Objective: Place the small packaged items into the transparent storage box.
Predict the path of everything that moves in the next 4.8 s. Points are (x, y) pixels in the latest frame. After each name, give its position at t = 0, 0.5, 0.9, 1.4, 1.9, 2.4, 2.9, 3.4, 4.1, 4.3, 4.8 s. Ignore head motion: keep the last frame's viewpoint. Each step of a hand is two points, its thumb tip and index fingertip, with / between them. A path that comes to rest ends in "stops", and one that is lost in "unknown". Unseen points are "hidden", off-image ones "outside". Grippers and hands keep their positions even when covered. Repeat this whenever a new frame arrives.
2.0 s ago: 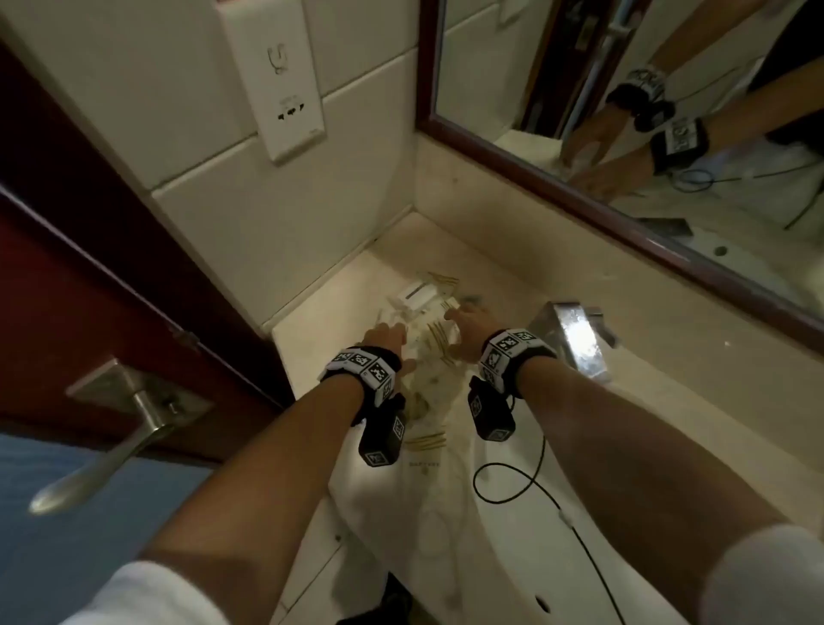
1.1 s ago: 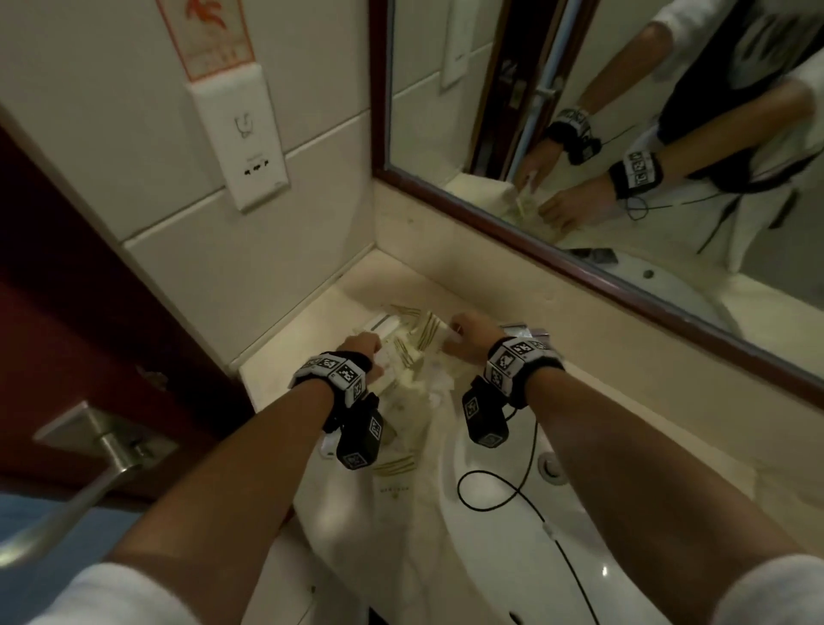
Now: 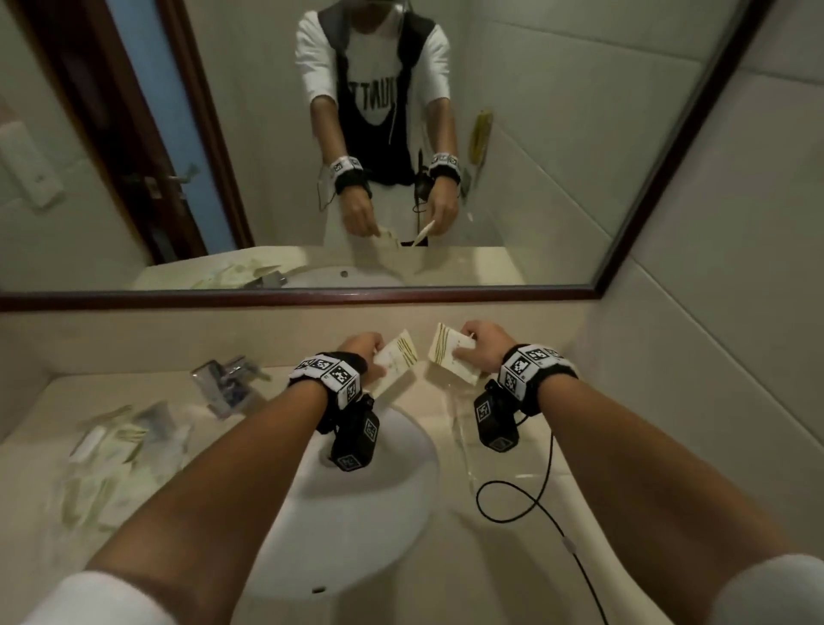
small cream sachet with gold stripes: (453, 352) (522, 394) (514, 422) (497, 429) (488, 422) (488, 418) (500, 425) hidden hidden hidden hidden
small cream sachet with gold stripes: (394, 360) (463, 384) (458, 397) (451, 409) (444, 407) (444, 409) (469, 418) (503, 432) (495, 427) stops
left hand: (383, 373)/(383, 358) (451, 398)/(451, 383) (447, 410)/(444, 398) (442, 419)/(437, 409) (435, 416)/(430, 406) (434, 418)/(431, 409) (462, 423)/(450, 422) (493, 443)/(490, 436) (491, 446)/(485, 442) (498, 438)/(483, 443) (478, 435)/(471, 442)
right hand: (455, 353)/(460, 346) (521, 395)/(526, 390) (510, 427)/(520, 414) (506, 416)/(509, 427) (493, 433)/(500, 435) (493, 427)/(498, 427) (532, 429)/(532, 434) (546, 430)/(547, 435) (537, 436)/(537, 444) (532, 436)/(533, 443) (523, 434)/(521, 433)

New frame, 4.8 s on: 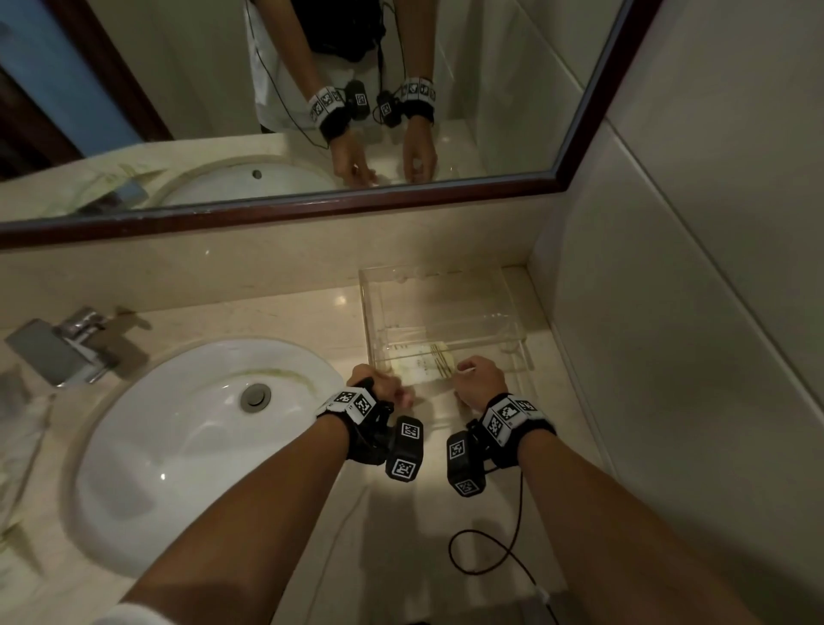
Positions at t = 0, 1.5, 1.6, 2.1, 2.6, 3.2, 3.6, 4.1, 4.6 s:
small cream sachet with gold stripes: hidden outside outside outside outside outside outside (0, 408) outside
left hand: (398, 382)/(393, 388) (148, 359)/(160, 359) (98, 373)/(107, 377) outside outside outside outside outside outside
right hand: (455, 376)/(453, 373) (265, 318)/(263, 328) (219, 330)/(216, 339) (4, 417)/(19, 430) outside outside outside outside outside

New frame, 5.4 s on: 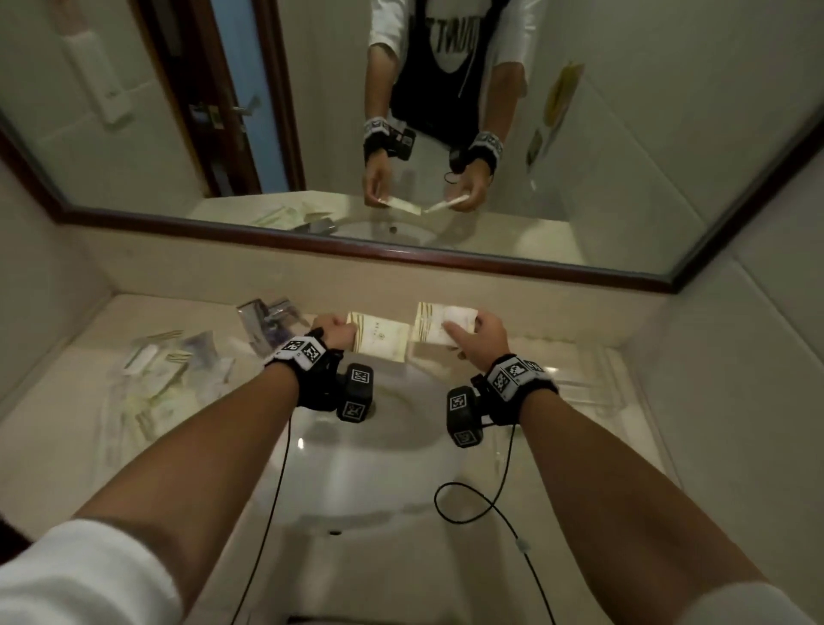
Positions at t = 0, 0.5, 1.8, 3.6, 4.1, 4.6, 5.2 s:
small cream sachet with gold stripes: (445, 323) (551, 385) (523, 406) hidden hidden hidden hidden
small cream sachet with gold stripes: (379, 336) (481, 360) (472, 376) (529, 406) (526, 402) stops
left hand: (352, 326)/(352, 333) (457, 346)/(460, 348) (452, 360)/(453, 364) (521, 402)/(526, 414) (514, 404)/(518, 410) (520, 403)/(515, 418) (487, 392)/(486, 394)
right hand: (446, 324)/(454, 322) (559, 382)/(562, 390) (534, 405)/(548, 419) (597, 431)/(594, 438) (593, 426)/(590, 435) (590, 420)/(587, 427) (553, 389)/(551, 398)

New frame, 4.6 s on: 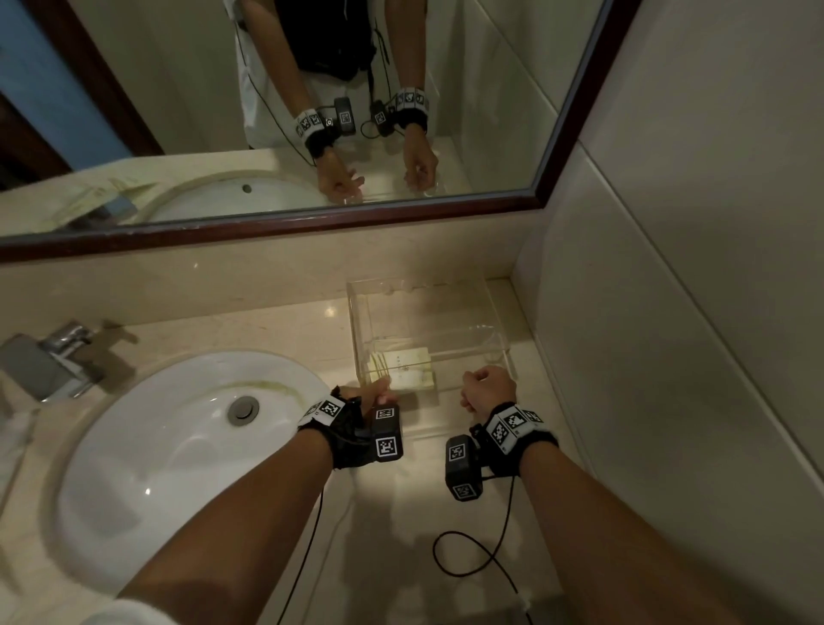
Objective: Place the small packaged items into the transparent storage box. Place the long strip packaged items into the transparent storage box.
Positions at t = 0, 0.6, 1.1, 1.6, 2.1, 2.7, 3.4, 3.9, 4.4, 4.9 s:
small cream sachet with gold stripes: outside outside outside outside outside outside (4, 472) outside (132, 433) (349, 398)
small cream sachet with gold stripes: outside outside outside outside outside outside outside outside (60, 468) (269, 406)
left hand: (393, 375)/(384, 397) (333, 383)/(331, 386) (180, 409)/(176, 406) outside outside outside outside outside (56, 480)/(50, 478) (263, 416)/(247, 412)
right hand: (469, 375)/(466, 385) (414, 357)/(413, 368) (268, 370)/(276, 376) (66, 460)/(72, 444) outside outside (16, 439)/(24, 427) (16, 432)/(22, 416) (152, 404)/(157, 401) (369, 383)/(373, 383)

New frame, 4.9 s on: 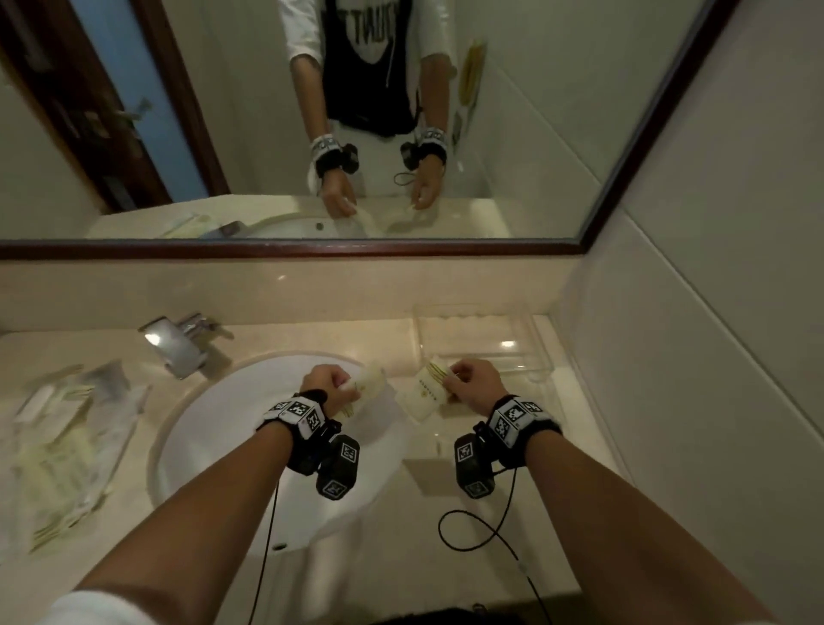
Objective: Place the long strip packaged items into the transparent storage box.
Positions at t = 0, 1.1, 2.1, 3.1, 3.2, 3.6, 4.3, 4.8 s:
small cream sachet with gold stripes: (427, 389) (512, 386) (508, 378) hidden hidden hidden hidden hidden
small cream sachet with gold stripes: (364, 388) (437, 364) (465, 375) (513, 389) (515, 390) (516, 387) (515, 378) (515, 378)
left hand: (358, 396)/(349, 390) (433, 370)/(426, 363) (461, 374)/(456, 369) (497, 410)/(507, 396) (501, 410)/(506, 399) (521, 410)/(509, 389) (529, 414)/(512, 400) (485, 391)/(495, 381)
right hand: (445, 378)/(447, 380) (537, 399)/(537, 386) (522, 381)/(521, 383) (554, 378)/(556, 380) (556, 378)/(558, 380) (555, 380)/(556, 381) (549, 387)/(546, 389) (536, 370)/(534, 371)

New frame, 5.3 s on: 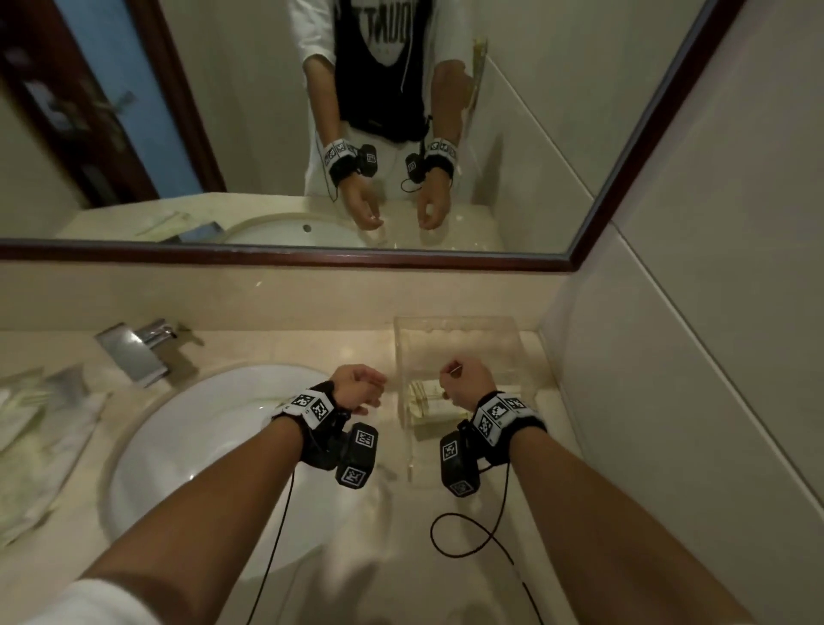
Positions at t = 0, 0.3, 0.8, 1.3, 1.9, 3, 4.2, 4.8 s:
small cream sachet with gold stripes: hidden (13, 421) (13, 421) (13, 421) (9, 423) (75, 362) (42, 360) (148, 324)
small cream sachet with gold stripes: hidden hidden (6, 388) (6, 388) (6, 388) (6, 387) outside (73, 357)
left hand: (374, 393)/(387, 384) (304, 381)/(313, 378) (127, 414)/(131, 403) outside outside (20, 413)/(20, 401) outside (42, 350)/(52, 350)
right hand: (441, 376)/(440, 379) (378, 360)/(376, 362) (216, 377)/(214, 378) (59, 430)/(57, 430) outside/(3, 422) (55, 365)/(60, 359) (19, 357)/(26, 353) (136, 325)/(137, 320)

